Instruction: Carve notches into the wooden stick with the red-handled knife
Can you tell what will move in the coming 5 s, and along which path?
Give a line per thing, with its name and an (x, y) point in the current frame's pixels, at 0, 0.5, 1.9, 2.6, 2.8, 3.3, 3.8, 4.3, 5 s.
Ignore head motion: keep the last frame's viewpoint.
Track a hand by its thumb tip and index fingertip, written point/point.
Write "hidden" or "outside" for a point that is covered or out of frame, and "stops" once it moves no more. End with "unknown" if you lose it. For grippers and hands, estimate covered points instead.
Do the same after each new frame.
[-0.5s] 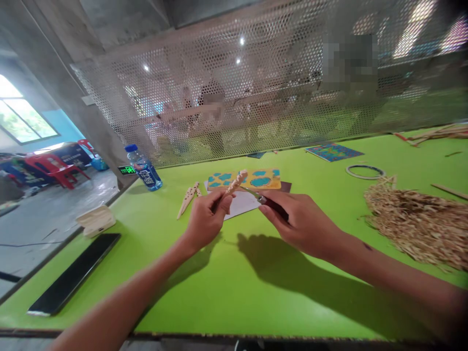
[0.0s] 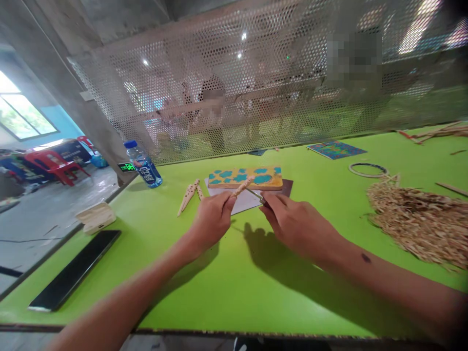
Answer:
notched wooden stick: (235, 194) (239, 206) (240, 204) (241, 204) (242, 206) (242, 202) (241, 209) (238, 203) (240, 203)
red-handled knife: (265, 202) (257, 206) (262, 211) (263, 217) (261, 217) (264, 213) (262, 218) (266, 212) (262, 210)
left hand: (234, 198)/(234, 208) (235, 208)/(235, 217) stops
right hand: (266, 207)/(261, 196) (272, 216)/(262, 212) (257, 214)/(259, 223) (252, 219)/(258, 222) (255, 225)/(260, 229) (261, 220)/(262, 223) (262, 227)/(265, 232) (269, 216)/(269, 214) (264, 213)/(264, 216)

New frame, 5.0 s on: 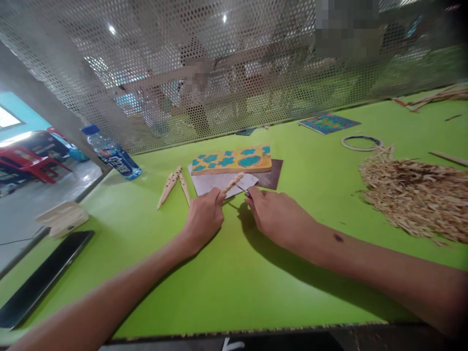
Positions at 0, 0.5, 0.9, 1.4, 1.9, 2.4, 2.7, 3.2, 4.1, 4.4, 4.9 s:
notched wooden stick: (225, 190) (220, 183) (221, 185) (222, 185) (221, 186) (221, 187) (222, 184) (224, 197) (204, 200) stops
red-handled knife: (249, 196) (256, 207) (246, 196) (247, 196) (251, 205) (249, 205) (259, 183) (261, 181) (238, 227) (232, 228) (236, 232)
left hand: (221, 195)/(222, 206) (218, 191)/(218, 202) (220, 192)/(220, 201) (219, 193)/(220, 203) (219, 193)/(218, 205) (219, 192)/(218, 202) (221, 188)/(224, 198) (220, 201)/(224, 194) (212, 179)/(209, 188) (213, 181)/(209, 189) (214, 183)/(211, 191)
right hand: (251, 199)/(251, 202) (241, 189)/(239, 203) (241, 196)/(244, 209) (238, 195)/(243, 207) (238, 194)/(242, 207) (236, 193)/(240, 208) (244, 186)/(248, 191) (244, 188)/(252, 193) (236, 233)/(237, 231) (236, 237)/(239, 237) (228, 236)/(239, 247)

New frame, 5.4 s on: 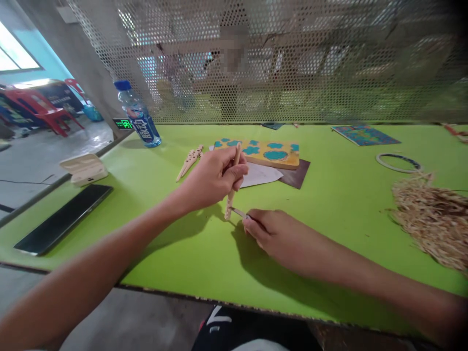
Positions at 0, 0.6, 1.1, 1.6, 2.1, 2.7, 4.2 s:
notched wooden stick: (233, 182) (228, 182) (222, 183) (223, 187) (233, 212) (221, 173) (220, 179)
red-handled knife: (252, 220) (249, 221) (247, 222) (247, 222) (241, 261) (270, 211) (252, 216)
left hand: (246, 168)/(242, 174) (241, 166)/(237, 174) (235, 168)/(230, 177) (236, 171)/(229, 181) (246, 188)/(233, 196) (229, 158)/(222, 155) (228, 169)/(219, 167)
right hand: (245, 221)/(252, 237) (243, 221)/(247, 234) (241, 222)/(245, 236) (239, 223)/(243, 242) (236, 251)/(250, 273) (260, 209)/(267, 223) (242, 216)/(251, 234)

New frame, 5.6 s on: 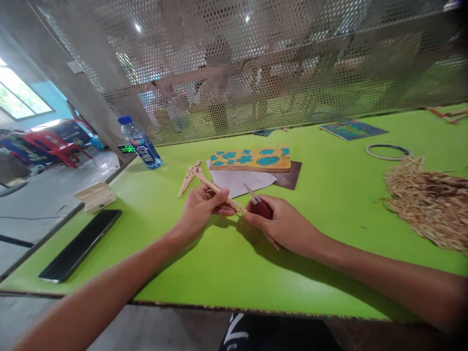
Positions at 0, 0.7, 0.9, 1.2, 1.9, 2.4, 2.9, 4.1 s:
notched wooden stick: (220, 193) (233, 206) (221, 209) (225, 210) (228, 210) (232, 209) (231, 209) (224, 208)
red-handled knife: (260, 207) (268, 192) (262, 205) (249, 208) (247, 213) (250, 213) (259, 212) (263, 199)
left hand: (234, 190)/(226, 196) (238, 211)/(230, 227) (228, 206)/(224, 216) (230, 211)/(224, 224) (222, 215)/(222, 220) (216, 217)/(221, 219) (217, 215)/(219, 219) (224, 205)/(219, 214)
right hand: (243, 215)/(250, 218) (257, 196)/(258, 194) (257, 207)/(259, 213) (256, 216)/(250, 213) (266, 221)/(248, 209) (258, 218)/(251, 217) (251, 214)/(248, 221) (263, 204)/(256, 190)

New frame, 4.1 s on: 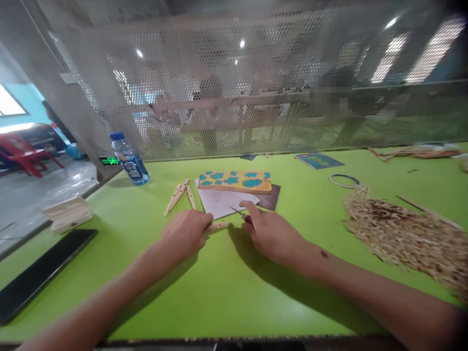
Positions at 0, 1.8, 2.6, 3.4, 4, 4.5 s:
notched wooden stick: (211, 228) (217, 232) (219, 214) (217, 239) stops
red-handled knife: (248, 219) (237, 236) (259, 226) (233, 250) (228, 252) (238, 259)
left hand: (211, 225)/(206, 234) (204, 229)/(209, 235) (215, 206)/(212, 199) (225, 221)/(224, 220) stops
right hand: (248, 224)/(242, 211) (246, 243)/(238, 246) (239, 220)/(240, 218) (252, 254)/(239, 253) (246, 256)/(235, 255) (248, 261)/(240, 266)

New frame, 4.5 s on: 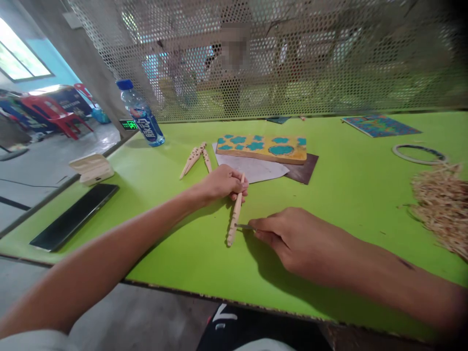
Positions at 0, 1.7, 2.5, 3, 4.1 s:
notched wooden stick: (236, 210) (233, 181) (236, 181) (236, 181) (245, 179)
red-handled knife: (256, 229) (267, 215) (261, 216) (273, 226) (330, 204)
left hand: (247, 191)/(246, 192) (242, 161)/(241, 161) (245, 165)/(245, 163) (246, 164)/(244, 165) (257, 163)/(240, 159)
right hand: (268, 234)/(256, 236) (265, 217)/(259, 220) (261, 223)/(256, 227) (256, 217)/(270, 243) (257, 204)/(263, 218)

